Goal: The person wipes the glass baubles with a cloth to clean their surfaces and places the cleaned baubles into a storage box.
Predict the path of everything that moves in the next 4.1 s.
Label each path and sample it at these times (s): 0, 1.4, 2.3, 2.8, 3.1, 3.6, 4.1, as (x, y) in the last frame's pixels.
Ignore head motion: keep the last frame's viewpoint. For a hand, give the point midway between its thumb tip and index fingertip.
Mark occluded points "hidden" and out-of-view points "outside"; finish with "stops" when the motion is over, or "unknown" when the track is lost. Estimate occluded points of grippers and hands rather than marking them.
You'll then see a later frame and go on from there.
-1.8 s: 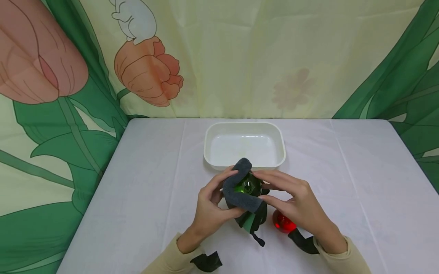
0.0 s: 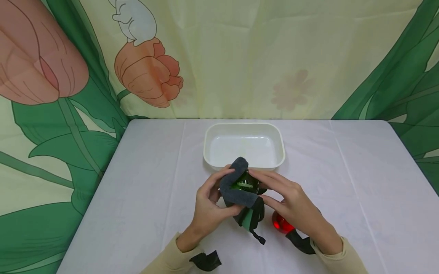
dark gray and green cloth: (238, 199) (236, 196) (220, 189) (215, 192) stops
green glass ball: (245, 183) (251, 184) (249, 162) (242, 155) (238, 151) stops
left hand: (240, 188) (239, 186) (216, 181) (210, 184) stops
right hand: (257, 187) (259, 186) (253, 165) (245, 156) (241, 152) (238, 151) (236, 152)

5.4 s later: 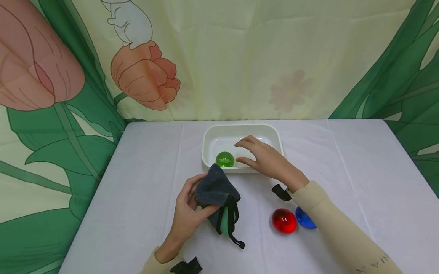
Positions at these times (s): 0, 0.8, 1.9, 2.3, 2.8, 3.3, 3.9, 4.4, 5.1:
red glass ball: (284, 221) (284, 221) (284, 221) (284, 221) (284, 221) (285, 222) (281, 217) (277, 208) (272, 196)
right hand: (239, 154) (260, 170) (274, 201) (276, 215) (279, 228) (280, 227) (276, 223) (275, 212) (272, 200)

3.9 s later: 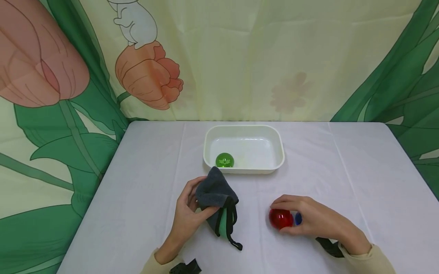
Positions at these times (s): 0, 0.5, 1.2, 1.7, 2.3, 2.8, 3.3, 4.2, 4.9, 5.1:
dark gray and green cloth: (217, 199) (218, 198) (219, 196) (225, 193) (233, 194) (236, 196) (236, 196) (236, 197) (233, 194) (232, 194)
red glass ball: (281, 218) (278, 208) (273, 196) (264, 187) (251, 180) (247, 181) (244, 180) (243, 182) (239, 180) (239, 180)
left hand: (214, 192) (214, 191) (215, 189) (222, 187) (233, 185) (238, 186) (240, 183) (241, 184) (237, 181) (238, 181)
right hand: (277, 223) (275, 212) (273, 200) (262, 189) (251, 182) (246, 180) (245, 179) (246, 180) (250, 188) (251, 188)

